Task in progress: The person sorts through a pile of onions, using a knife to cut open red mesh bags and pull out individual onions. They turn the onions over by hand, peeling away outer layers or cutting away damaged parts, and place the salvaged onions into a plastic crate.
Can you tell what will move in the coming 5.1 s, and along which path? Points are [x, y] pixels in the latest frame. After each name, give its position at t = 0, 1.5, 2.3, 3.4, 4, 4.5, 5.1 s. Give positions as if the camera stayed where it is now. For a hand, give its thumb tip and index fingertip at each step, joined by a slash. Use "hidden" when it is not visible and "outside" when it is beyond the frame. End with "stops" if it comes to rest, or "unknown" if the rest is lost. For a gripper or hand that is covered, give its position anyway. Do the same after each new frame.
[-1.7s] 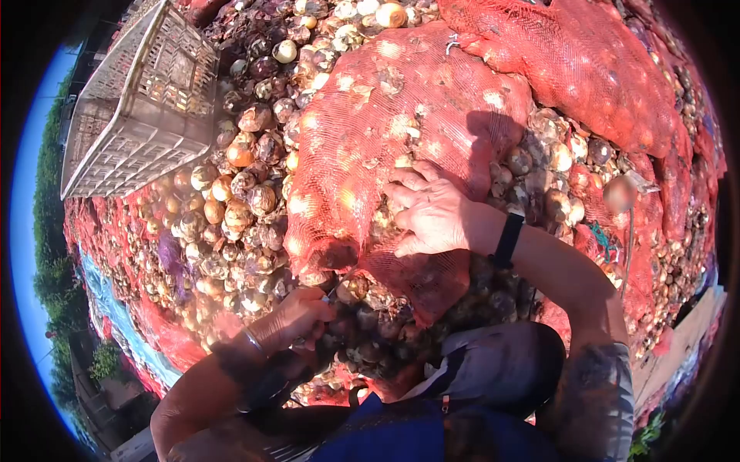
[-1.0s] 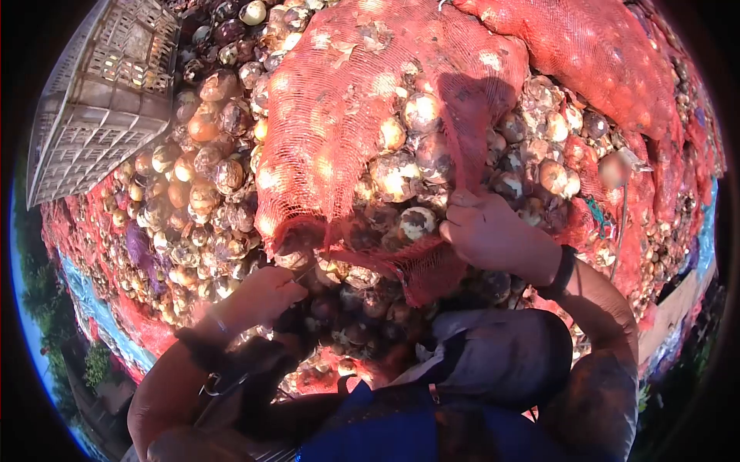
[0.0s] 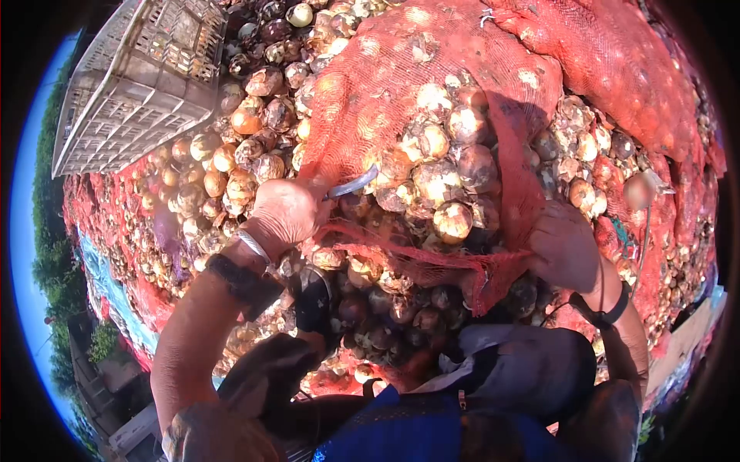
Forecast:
small knife: [350, 185] hidden [233, 192] [251, 183] stops
red mesh onion bag: [410, 150] [408, 126] [408, 126] [408, 126] [408, 126] [411, 132] [421, 132]
right hand: [536, 256]/[542, 248] outside [319, 181]/[304, 159] [165, 361]/[113, 330] [467, 265]/[456, 219] [463, 159]/[462, 147] [500, 200]/[494, 176]

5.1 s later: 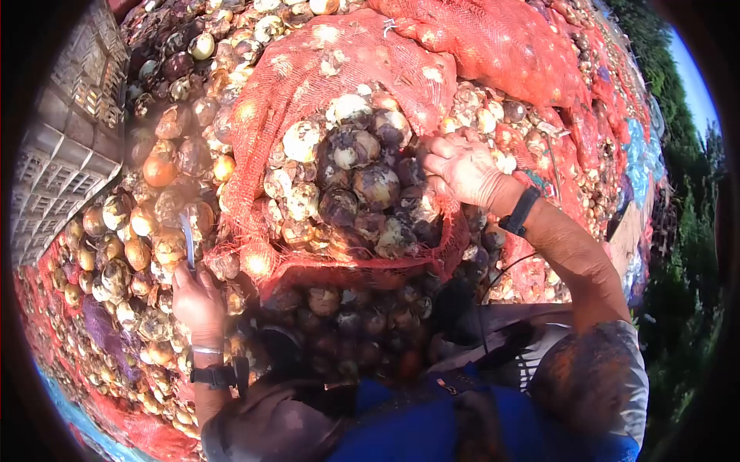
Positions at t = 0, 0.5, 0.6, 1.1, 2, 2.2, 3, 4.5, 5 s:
mottled pale onion: [376, 186] [370, 180] [372, 180] [363, 201] hidden hidden hidden hidden hidden
right hand: [440, 182]/[431, 162] [368, 201]/[368, 162] [372, 192]/[376, 150] [366, 222]/[367, 175] outside [491, 73]/[489, 68] outside [414, 188]/[405, 177] [432, 200]/[418, 173]

